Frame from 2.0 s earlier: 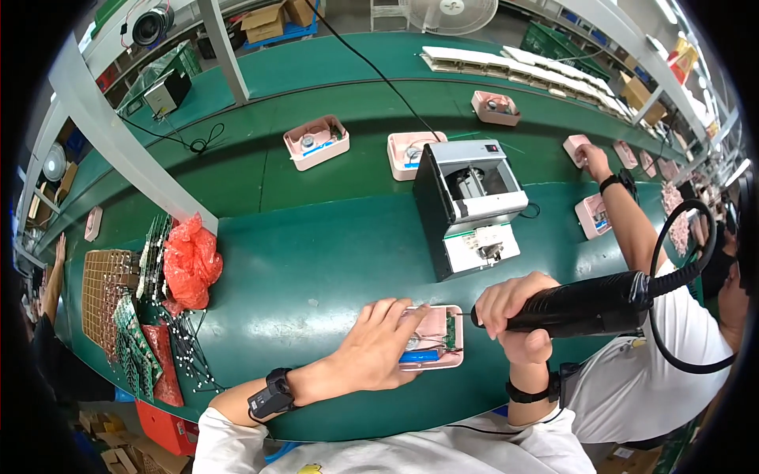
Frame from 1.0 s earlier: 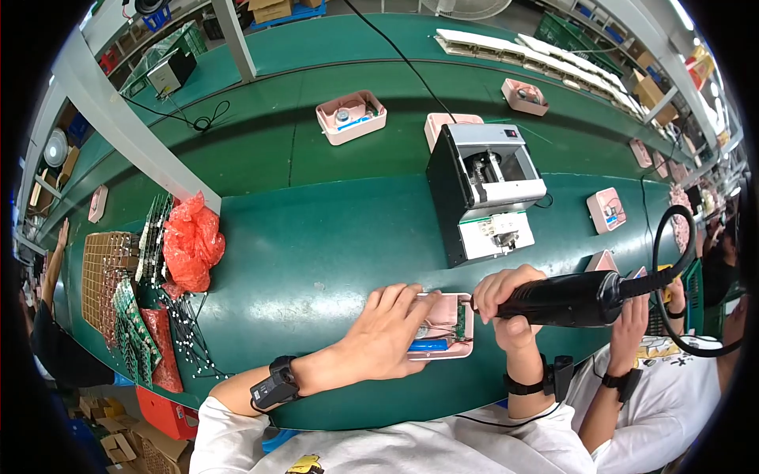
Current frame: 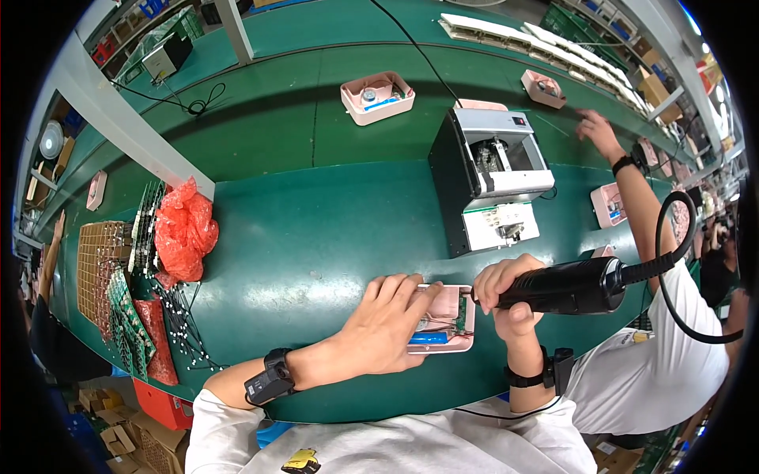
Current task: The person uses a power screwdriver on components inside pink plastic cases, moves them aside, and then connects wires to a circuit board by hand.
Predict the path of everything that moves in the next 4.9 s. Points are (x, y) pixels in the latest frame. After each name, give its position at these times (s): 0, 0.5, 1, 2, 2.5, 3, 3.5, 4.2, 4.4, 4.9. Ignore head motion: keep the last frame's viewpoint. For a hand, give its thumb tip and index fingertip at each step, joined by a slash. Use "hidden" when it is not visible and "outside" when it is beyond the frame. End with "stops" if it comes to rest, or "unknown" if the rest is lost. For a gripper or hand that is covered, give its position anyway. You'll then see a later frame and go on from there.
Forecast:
pink plastic case with blue battery: (435, 318) (435, 317) (438, 312) (417, 280) (413, 281) (403, 273) (281, 129) stops
black power screwdriver: (555, 288) (564, 279) (605, 233) (583, 298) (531, 299) (548, 278) (493, 266) (473, 279) stops
green circuit board panel: hidden hidden hidden hidden hidden hidden (113, 354) (124, 334) (118, 335) (112, 328)
left hand: (418, 350)/(433, 287) (432, 349)/(446, 315) (427, 346)/(451, 316) (415, 318)/(433, 285) (420, 315)/(433, 284) (407, 302)/(424, 270) (260, 192)/(228, 147) (131, 319)/(118, 347) (134, 336)/(107, 358) (135, 340)/(93, 336)
right hand: (509, 313)/(501, 285) (528, 310)/(512, 279) (588, 247)/(558, 224) (558, 328)/(526, 288) (463, 331)/(469, 292) (532, 314)/(504, 276) (485, 274)/(498, 254) (423, 321)/(427, 313) (404, 328)/(406, 322) (388, 352)/(404, 316)

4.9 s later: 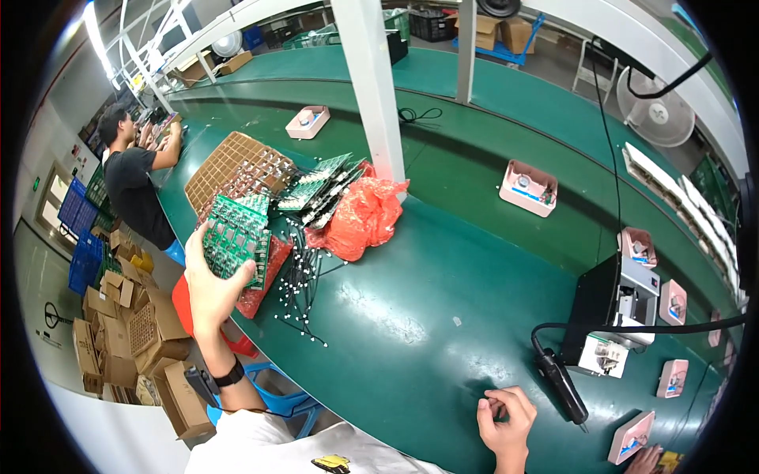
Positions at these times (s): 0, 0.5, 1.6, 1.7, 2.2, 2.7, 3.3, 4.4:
green circuit board panel: (234, 237) (454, 372) (452, 380) (458, 383) (458, 404) (459, 407) (459, 407) (487, 390)
black wire with white connectors: hidden hidden hidden hidden (305, 268) (471, 411) (497, 431) (517, 333)
left hand: (249, 262)/(201, 226) (437, 402)/(454, 337) (303, 296)/(299, 287) (301, 292)/(298, 284) (327, 291)/(325, 279) (450, 410)/(454, 398) (450, 424)/(458, 411) (457, 424)/(484, 397)
right hand: (470, 407)/(498, 386) (479, 391)/(475, 384) (423, 422)/(442, 397) (426, 422)/(446, 399) (451, 419)/(472, 408) (477, 397)/(472, 390) (503, 422)/(497, 414) (495, 367)/(497, 364)

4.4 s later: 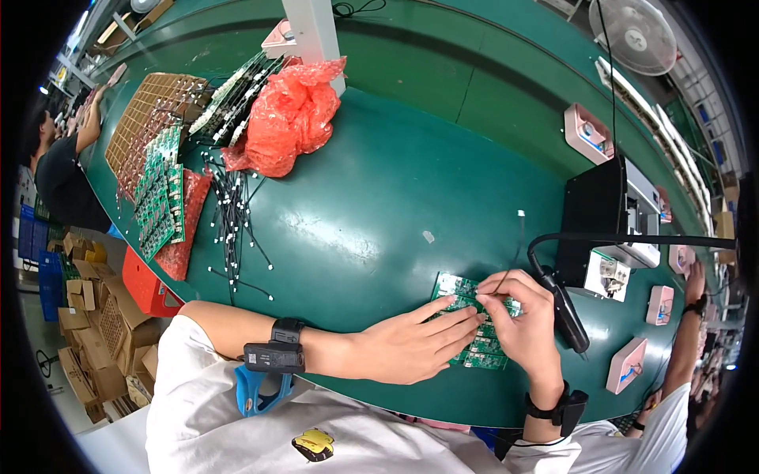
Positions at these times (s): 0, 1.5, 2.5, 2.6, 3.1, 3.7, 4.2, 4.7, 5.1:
green circuit board panel: (474, 321) (450, 302) (450, 302) (450, 302) (450, 302) (450, 302) (440, 306) (449, 267) (450, 270)
black wire with white connectors: (516, 251) (458, 213) (444, 210) stops
black wire with white connectors: hidden hidden (345, 283) (360, 285) (410, 242) (436, 238) (474, 254) hidden hidden
black wire with white connectors: hidden hidden (360, 163) (378, 160) (374, 149) (394, 178) (456, 211) hidden hidden
black wire with white connectors: hidden hidden (377, 179) (395, 179) (386, 155) (404, 194) (460, 234) hidden hidden
left hand: (445, 366)/(472, 331) (317, 249)/(296, 230) (329, 212)/(330, 219) (346, 212)/(346, 218) (357, 188)/(363, 183) (400, 231)/(412, 221) (443, 294)/(449, 288) (443, 296)/(445, 293) (446, 293)/(439, 293)
right hand: (485, 295)/(487, 291) (463, 257)/(467, 248) (383, 320)/(383, 308) (374, 329)/(374, 319) (410, 303)/(410, 303) (479, 273)/(477, 265) (467, 291)/(462, 280) (462, 285)/(455, 280) (459, 295)/(453, 290)

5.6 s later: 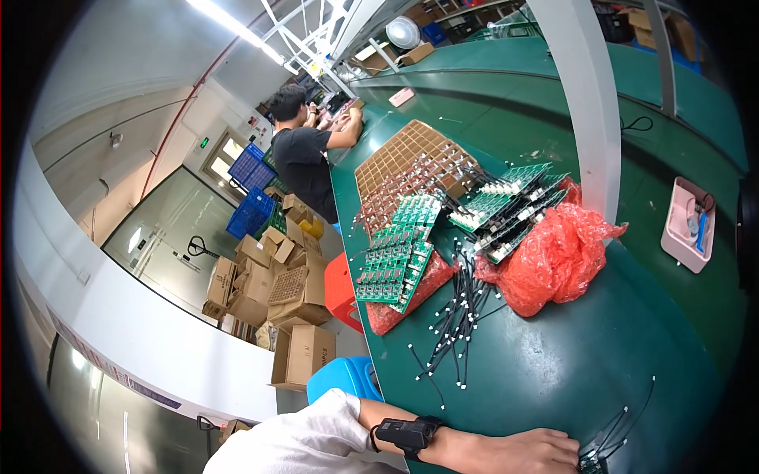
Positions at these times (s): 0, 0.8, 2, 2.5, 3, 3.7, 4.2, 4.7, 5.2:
green circuit board panel: (591, 465) outside outside outside outside outside stops
pink plastic case with blue battery: (689, 224) (689, 224) (717, 246) (698, 385) stops
black wire with white connectors: hidden (581, 335) (581, 335) (581, 335) (581, 335) (581, 335) (591, 434) outside outside
black wire with white connectors: hidden (576, 352) (576, 352) (576, 352) (576, 352) (576, 352) (584, 437) outside outside
left hand: outside outside/(591, 448) (730, 295)/(705, 219) (652, 426)/(706, 342) outside/(580, 453) (553, 367)/(555, 335) (550, 408)/(550, 403) (527, 470)/(533, 470) outside

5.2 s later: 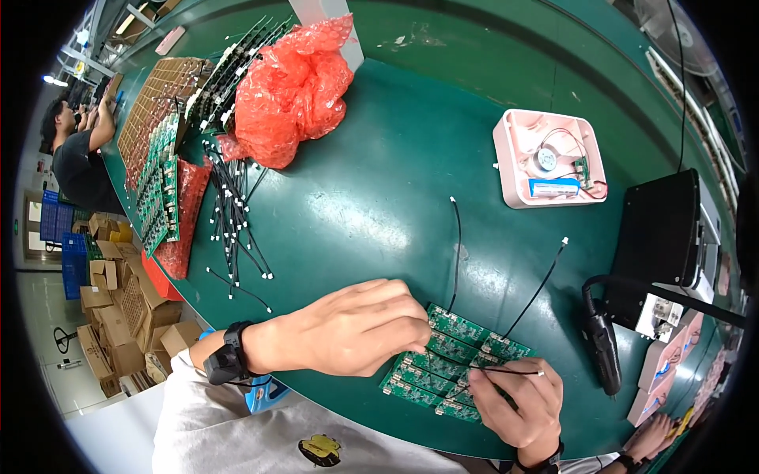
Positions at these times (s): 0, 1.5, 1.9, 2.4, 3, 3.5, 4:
black wire with white connectors: (484, 369) (536, 322) hidden hidden hidden hidden hidden
black wire with white connectors: (429, 352) (507, 372) hidden hidden hidden hidden hidden
left hand: (416, 347)/(420, 339) (427, 351)/(427, 337) (442, 356)/(442, 333) (449, 366)/(439, 356) (446, 360)/(444, 352) (432, 334)/(434, 327) (430, 324)/(434, 318)
right hand: (482, 380)/(476, 378) (496, 369)/(497, 366) (525, 347)/(528, 348) (494, 339)/(493, 340) (483, 353)/(479, 345) (479, 363)/(473, 347) (477, 380)/(470, 356)

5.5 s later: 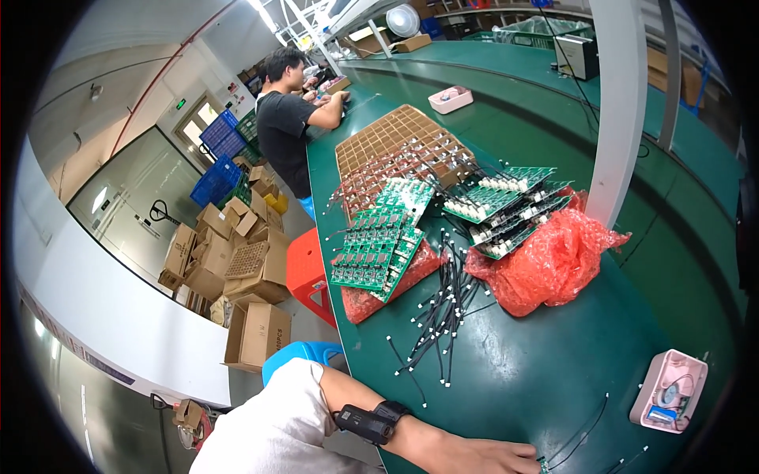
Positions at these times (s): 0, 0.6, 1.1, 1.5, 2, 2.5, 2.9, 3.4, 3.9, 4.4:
bunch of black wires with white connectors: hidden hidden hidden hidden (452, 302) (430, 314) (406, 313) (547, 421) (563, 444) (557, 353)
left hand: outside outside/(550, 465) outside/(550, 469) outside/(557, 469) (465, 321)/(443, 296) (427, 308)/(427, 316) (393, 287)/(396, 285) (543, 413)/(550, 406) (556, 445)/(558, 443) (536, 365)/(532, 358)

